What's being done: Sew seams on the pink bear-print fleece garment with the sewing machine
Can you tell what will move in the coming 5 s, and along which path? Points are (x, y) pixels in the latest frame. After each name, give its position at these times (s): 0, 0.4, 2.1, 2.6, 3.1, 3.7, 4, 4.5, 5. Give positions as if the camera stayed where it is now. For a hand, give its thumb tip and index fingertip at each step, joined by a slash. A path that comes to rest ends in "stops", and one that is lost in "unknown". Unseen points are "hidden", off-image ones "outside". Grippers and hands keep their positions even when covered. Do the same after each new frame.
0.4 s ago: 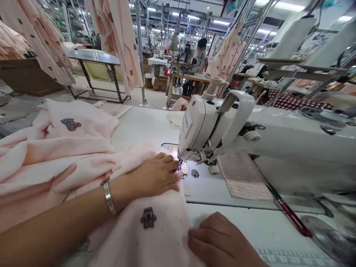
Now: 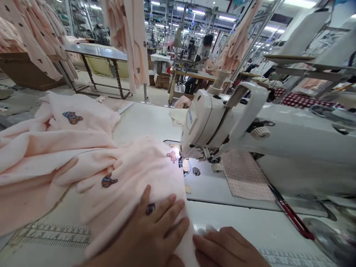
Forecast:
pink bear-print fleece garment: (114, 178) (111, 163) (18, 200) outside (80, 190) (84, 189) (82, 185) (89, 180) (90, 177)
left hand: (189, 260)/(189, 222) (174, 195)/(182, 177) outside (138, 242)/(135, 259) (170, 196)/(171, 191) (171, 225)/(171, 216) (163, 189)/(171, 184) (172, 176)/(176, 176) (180, 195)/(181, 179)
right hand: (195, 256)/(191, 233) (193, 201)/(185, 200) unknown

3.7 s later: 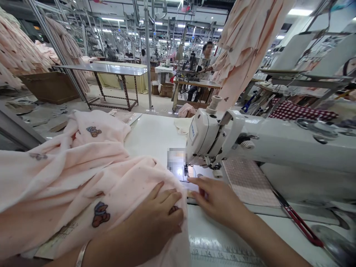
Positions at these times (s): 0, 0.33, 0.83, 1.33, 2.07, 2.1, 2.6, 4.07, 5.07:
pink bear-print fleece garment: (106, 193) (105, 189) (110, 185) (110, 183) (122, 181) (122, 181) (125, 171) (129, 163) (122, 157)
left hand: (180, 227)/(180, 219) (172, 194)/(179, 190) (179, 182)/(182, 182) (187, 201)/(187, 185) (180, 213)/(183, 207) (180, 212)/(184, 206) (182, 182)/(187, 181) (179, 159)/(182, 152) (173, 180)/(173, 185)
right hand: (196, 188)/(189, 184) (207, 186)/(200, 182) (192, 224)/(183, 215) (203, 175)/(200, 177) (192, 230)/(189, 225) (192, 229)/(189, 224) (192, 196)/(187, 193) (198, 212)/(189, 204) (186, 195)/(181, 191)

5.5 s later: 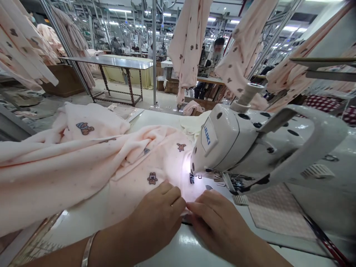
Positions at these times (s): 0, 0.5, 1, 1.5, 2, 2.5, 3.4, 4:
left hand: (178, 212)/(180, 219) (178, 206)/(183, 207) (183, 193)/(189, 177) (187, 195)/(189, 189) (189, 194)/(191, 199) (191, 194)/(191, 199) (190, 211)/(191, 209) (182, 203)/(180, 209)
right hand: (193, 214)/(188, 211) (193, 222)/(183, 216) (193, 208)/(188, 203) (197, 208)/(192, 210) (199, 210)/(194, 214) (208, 198)/(202, 192) (206, 201)/(202, 196) (204, 196)/(201, 201)

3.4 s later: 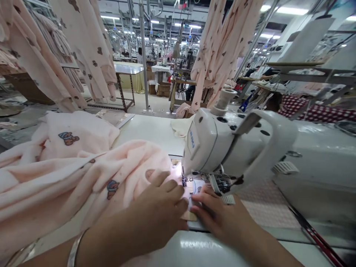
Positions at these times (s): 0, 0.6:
left hand: (183, 216)/(184, 214) (174, 209)/(173, 215)

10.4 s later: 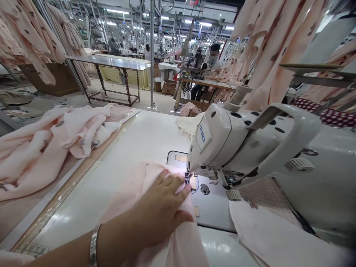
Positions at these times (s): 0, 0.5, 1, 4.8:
pink bear-print fleece panel: (153, 219) (151, 226) (149, 219) (147, 230)
left hand: (192, 213)/(192, 187) (179, 256)/(189, 228) (176, 200)/(183, 184) (180, 202)/(179, 197)

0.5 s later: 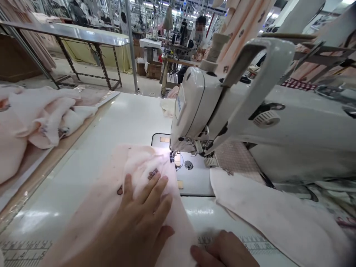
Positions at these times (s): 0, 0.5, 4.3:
left hand: (164, 224)/(173, 200) (159, 178)/(167, 163) (164, 179)/(164, 175)

